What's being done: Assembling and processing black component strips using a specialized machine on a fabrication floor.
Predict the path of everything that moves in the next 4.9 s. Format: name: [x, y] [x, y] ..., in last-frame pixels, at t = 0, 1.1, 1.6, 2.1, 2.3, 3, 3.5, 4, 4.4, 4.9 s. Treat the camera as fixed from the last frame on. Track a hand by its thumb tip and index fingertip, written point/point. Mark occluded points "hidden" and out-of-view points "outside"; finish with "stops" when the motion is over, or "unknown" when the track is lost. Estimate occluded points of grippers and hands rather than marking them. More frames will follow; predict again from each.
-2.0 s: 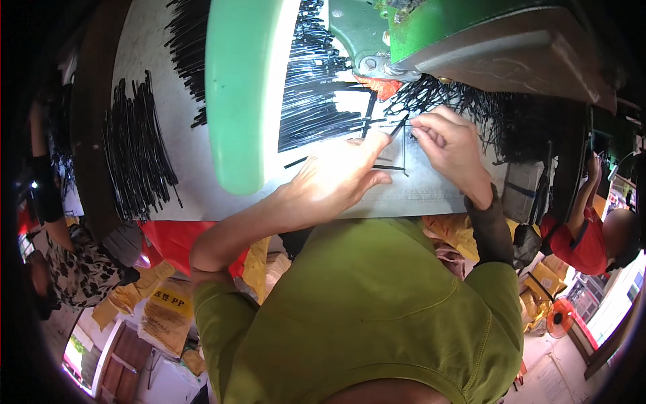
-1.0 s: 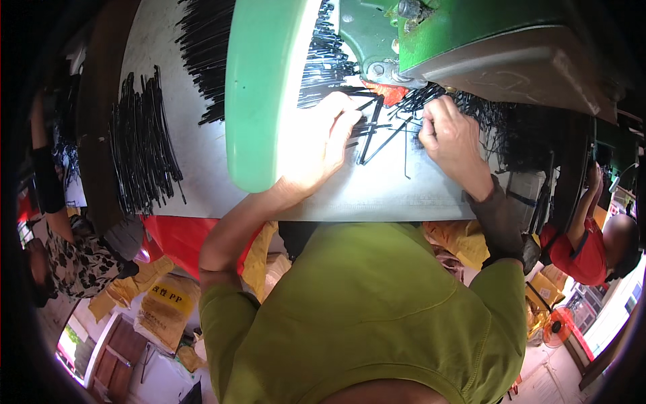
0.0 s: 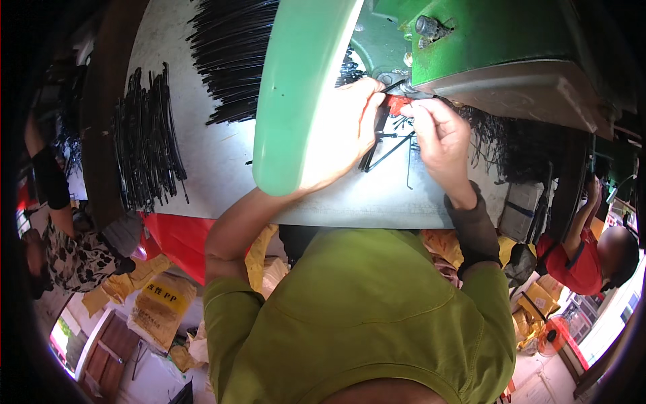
metal-framed eyeglasses: hidden hidden hidden hidden hidden hidden hidden [293, 246] [308, 243] [308, 237]
left hand: [374, 95]/[374, 96] [383, 101]/[395, 92] [385, 101]/[394, 94] [385, 109]/[391, 94] [382, 110]/[387, 92] outside outside [210, 227]/[211, 208] [261, 218]/[265, 211] [274, 208]/[279, 205]
right hand: [415, 112]/[407, 109] [418, 97]/[409, 99] [418, 96]/[408, 94] [420, 95]/[410, 101] [417, 98]/[407, 102] outside [416, 403]/[420, 387] [389, 271]/[384, 246] unknown

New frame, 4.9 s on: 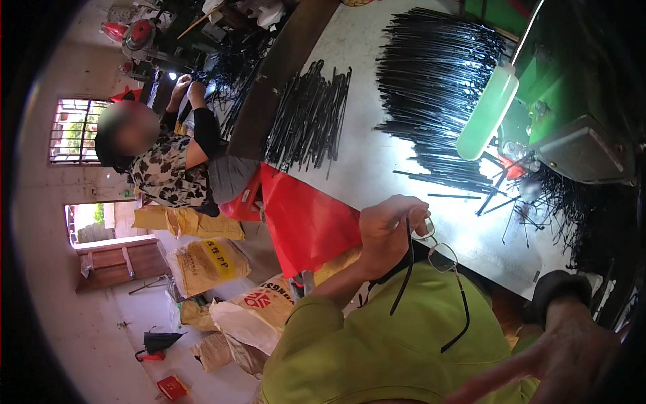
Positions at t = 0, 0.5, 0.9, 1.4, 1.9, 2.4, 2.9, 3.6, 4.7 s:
left hand: [419, 210]/[425, 210] [432, 212]/[436, 209] [424, 205]/[430, 204] [420, 206]/[428, 207] [432, 209]/[437, 207] [426, 210]/[433, 209] [423, 206]/[428, 208] stops

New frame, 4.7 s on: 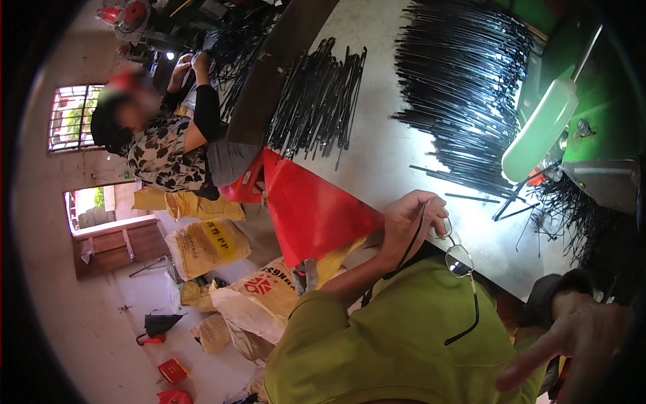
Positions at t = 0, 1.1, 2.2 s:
left hand: [434, 204]/[441, 207] [441, 204]/[446, 208] [422, 198]/[430, 203]
right hand: [539, 379]/[581, 319] [541, 332]/[581, 273] [489, 287]/[506, 249]

